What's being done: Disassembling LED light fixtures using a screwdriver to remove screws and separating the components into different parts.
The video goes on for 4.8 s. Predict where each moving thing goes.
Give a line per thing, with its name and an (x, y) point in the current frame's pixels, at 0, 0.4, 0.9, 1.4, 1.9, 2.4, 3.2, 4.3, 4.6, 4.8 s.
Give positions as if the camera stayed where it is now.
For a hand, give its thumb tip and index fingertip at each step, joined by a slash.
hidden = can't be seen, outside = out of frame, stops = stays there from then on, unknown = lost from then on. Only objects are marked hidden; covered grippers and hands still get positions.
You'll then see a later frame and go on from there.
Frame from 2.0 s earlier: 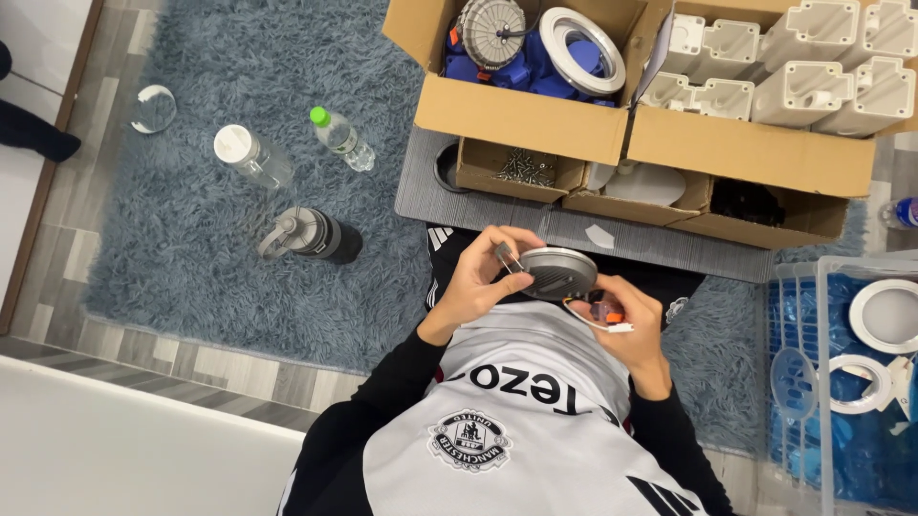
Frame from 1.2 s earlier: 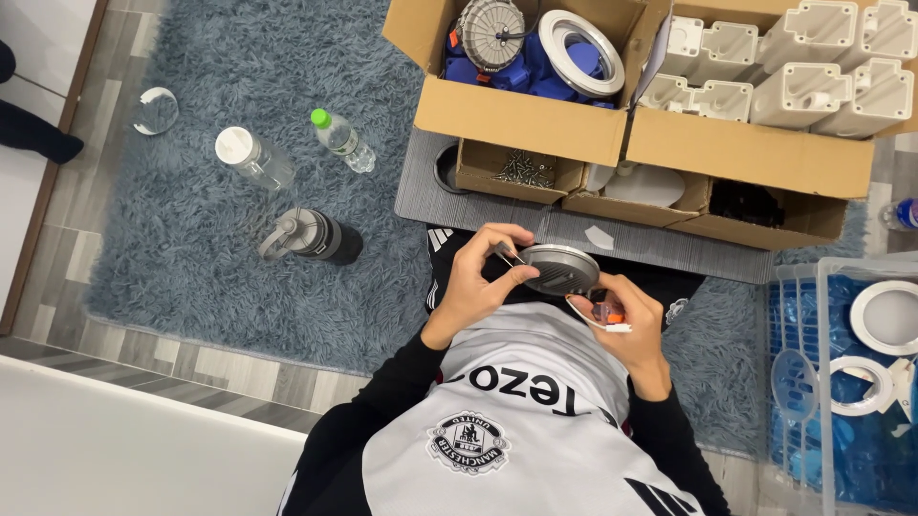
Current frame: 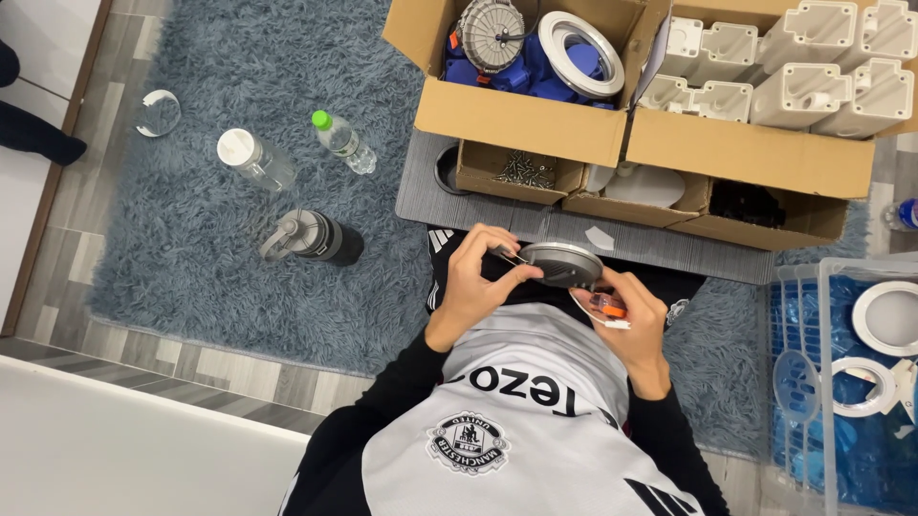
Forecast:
grey round light housing with white lead: (561, 265) (560, 261) (560, 262) (564, 268) (488, 38) (482, 38) (473, 38) stops
orange-handled screwdriver: (607, 305) (606, 303) (603, 304) (614, 310) (588, 316) (565, 309) (615, 319) (587, 321) (538, 290) (538, 290)
white light trim ring: (892, 318) (892, 318) (892, 318) (892, 318) (892, 318) (892, 318) (892, 318) hidden hidden (713, 354)
frosted white diffuser disc: (894, 318) (894, 318) (894, 318) (894, 318) (894, 318) (894, 318) (894, 318) hidden hidden (712, 354)
left hand: (542, 266)/(512, 258) (541, 262)/(509, 260) (540, 267)/(513, 254) (543, 261)/(550, 222) (455, 5)/outside unknown
right hand: (574, 285)/(593, 269) (574, 286)/(597, 268) (569, 287)/(592, 269) (576, 293)/(599, 272) (570, 323)/(581, 294) (558, 322)/(563, 305) (788, 334)/(789, 329) unknown

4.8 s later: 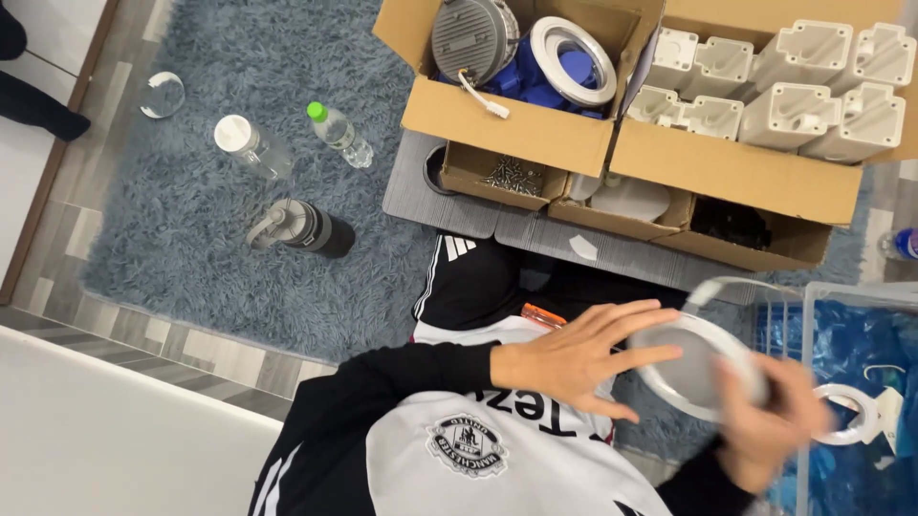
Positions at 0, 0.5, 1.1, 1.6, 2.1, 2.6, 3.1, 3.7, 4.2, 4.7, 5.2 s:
grey round light housing with LED board: hidden (632, 320) (575, 299) (546, 301) (549, 331) (505, 333) (515, 331) stops
white light trim ring: (696, 367) (597, 319) (560, 302) (541, 297) (479, 275) (482, 268) (513, 276) (514, 264) (524, 265) (555, 258) (563, 237)
frosted white diffuser disc: (694, 367) (589, 321) (555, 302) (514, 287) (480, 275) (483, 268) (526, 286) (635, 200) stops
left hand: (633, 414)/(674, 346) (599, 371)/(610, 276) (558, 367)/(571, 258) (519, 323)/(567, 259) (435, 255)/(491, 236) (448, 263)/(473, 249) (495, 280)/(515, 276) (494, 267)/(512, 229) (502, 264)/(519, 259) (510, 262)/(513, 238) (519, 230)/(525, 214)
right hand: (729, 362)/(758, 359) (638, 334)/(642, 298) (570, 330)/(588, 270) (534, 325)/(570, 273) (550, 356)/(555, 296) (492, 343)/(510, 312) (571, 301)/(570, 274) (646, 227)/(635, 212) (572, 280)/(581, 243) (590, 280)/(608, 268) (579, 288)/(577, 277)

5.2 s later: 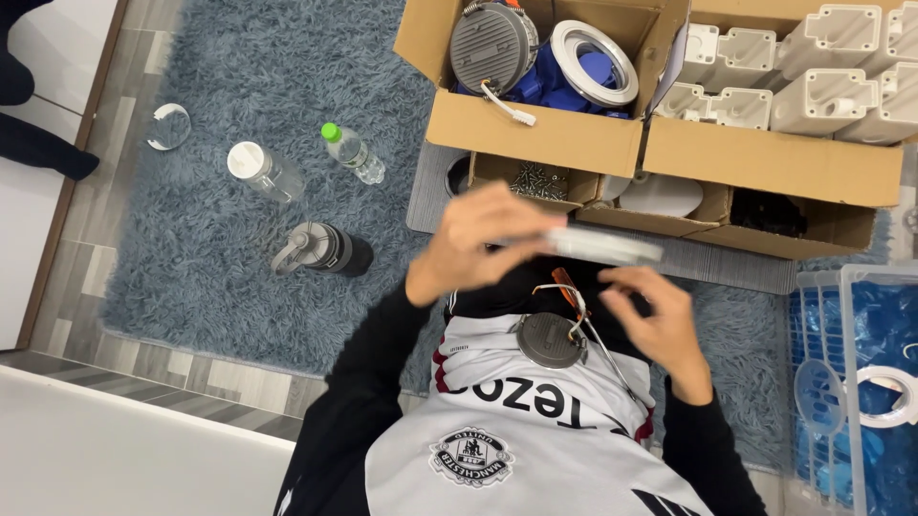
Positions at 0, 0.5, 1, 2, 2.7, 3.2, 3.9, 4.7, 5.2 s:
orange-handled screwdriver: (569, 292) (568, 289) (565, 285) (590, 296) (766, 355) (735, 340) (718, 334) (712, 337) (734, 316)
grey round light housing with LED board: (549, 340) (549, 340) (549, 340) (569, 310) (528, 270) (539, 279) (540, 280) (545, 282) (533, 274)
white light trim ring: (600, 245) (599, 53) (579, 136) stops
left hand: (553, 241)/(560, 225) (593, 74)/(609, 75) (599, 198)/(618, 168) (557, 323)/(564, 307) (486, 234)/(558, 238) (497, 248)/(567, 245) (501, 247)/(568, 245) (521, 259)/(570, 248) (494, 248)/(560, 242)
right hand: (607, 291)/(605, 280) (581, 299)/(576, 290) (574, 302)/(570, 284) (588, 299)/(592, 277) (782, 356)/(811, 331) (768, 357)/(860, 391) (748, 338)/(855, 370) (706, 346)/(829, 364) (756, 324)/(857, 362)

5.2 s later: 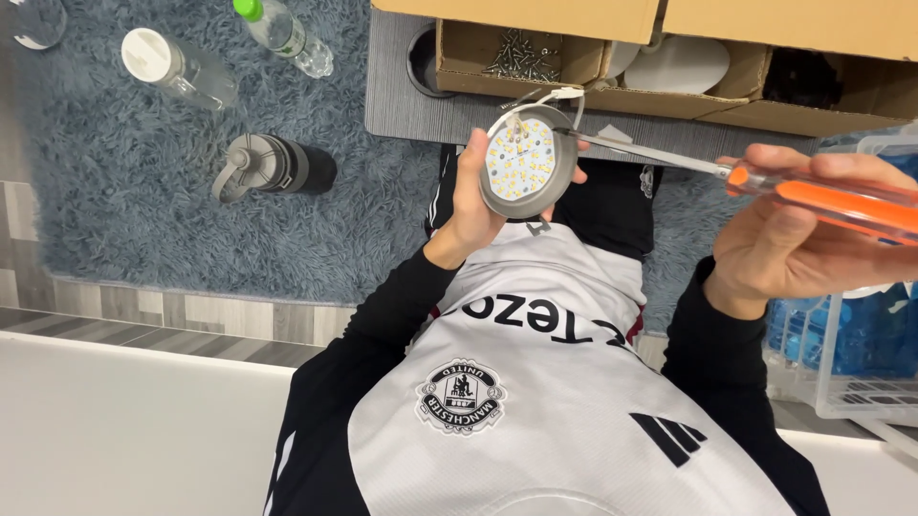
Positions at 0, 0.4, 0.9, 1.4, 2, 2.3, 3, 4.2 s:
orange-handled screwdriver: (803, 193) (788, 193) (771, 206) (760, 228) (761, 231) (756, 230) (758, 218) (723, 231)
grey round light housing with LED board: (526, 162) (520, 155) (521, 157) (524, 160) (524, 164) (522, 163) (510, 146) (526, 160)
left hand: (474, 132)/(558, 117) (465, 126)/(548, 106) (469, 127)/(548, 107) (481, 131)/(554, 113) (482, 134)/(554, 116) (477, 133)/(551, 115) (455, 119)/(539, 101) (474, 127)/(555, 115)
right hand: (800, 202)/outside (785, 199)/outside (761, 201)/outside (713, 224)/outside (707, 232)/outside (703, 229)/outside (742, 220)/(916, 255) (700, 246)/(863, 252)

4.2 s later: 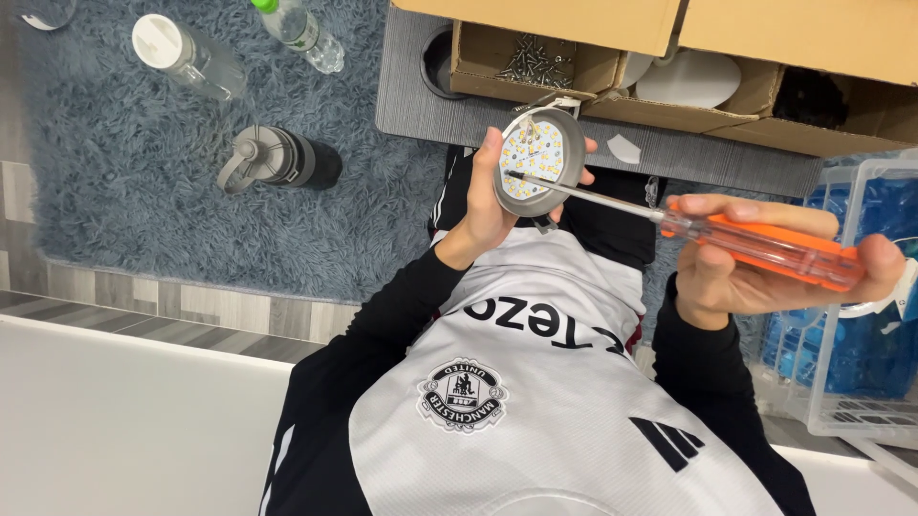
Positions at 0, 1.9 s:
orange-handled screwdriver: (732, 238) (542, 215)
grey round light housing with LED board: (538, 162) outside
left hand: (489, 128)/(569, 120) outside
right hand: (708, 252)/(869, 261) (541, 232)/(536, 199)

